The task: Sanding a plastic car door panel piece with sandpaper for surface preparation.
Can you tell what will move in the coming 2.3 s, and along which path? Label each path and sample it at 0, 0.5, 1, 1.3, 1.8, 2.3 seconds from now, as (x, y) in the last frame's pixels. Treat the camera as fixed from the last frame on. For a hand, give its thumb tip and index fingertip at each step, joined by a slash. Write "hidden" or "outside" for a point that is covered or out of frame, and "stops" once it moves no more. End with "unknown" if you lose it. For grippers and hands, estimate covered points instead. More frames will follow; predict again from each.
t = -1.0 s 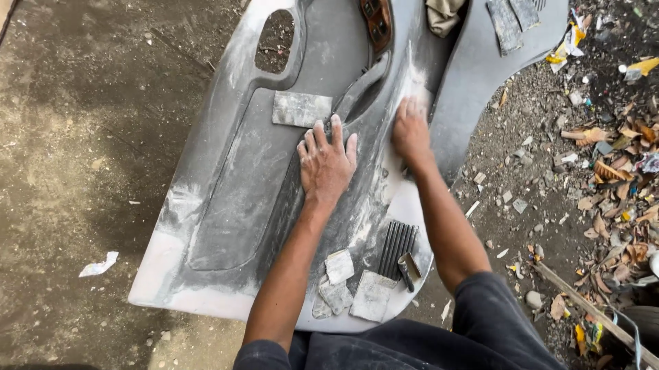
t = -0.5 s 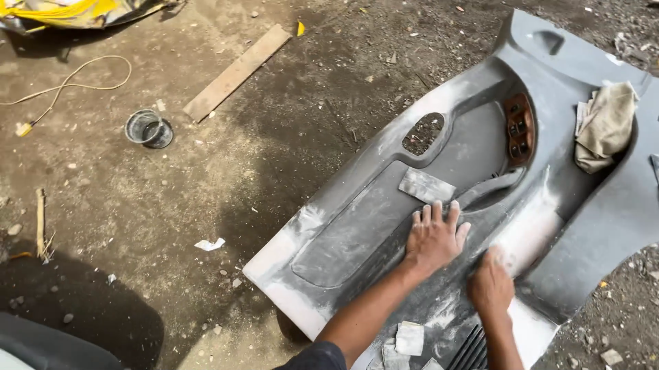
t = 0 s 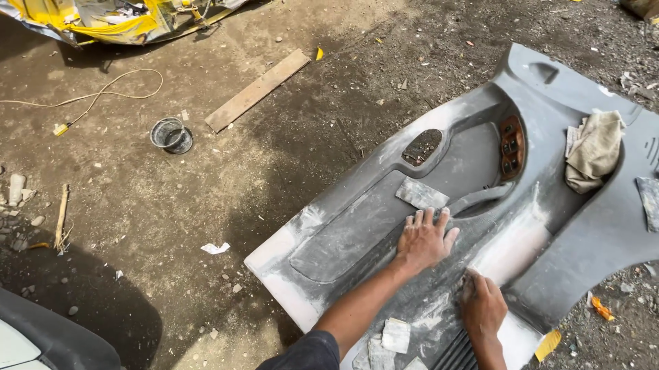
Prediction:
small folded piece of sandpaper: (466, 284) (523, 300) outside outside outside outside
left hand: (457, 230)/(444, 209) (430, 266)/(418, 245) outside outside outside outside
right hand: (469, 280)/(470, 272) (546, 302)/(543, 287) outside outside outside outside

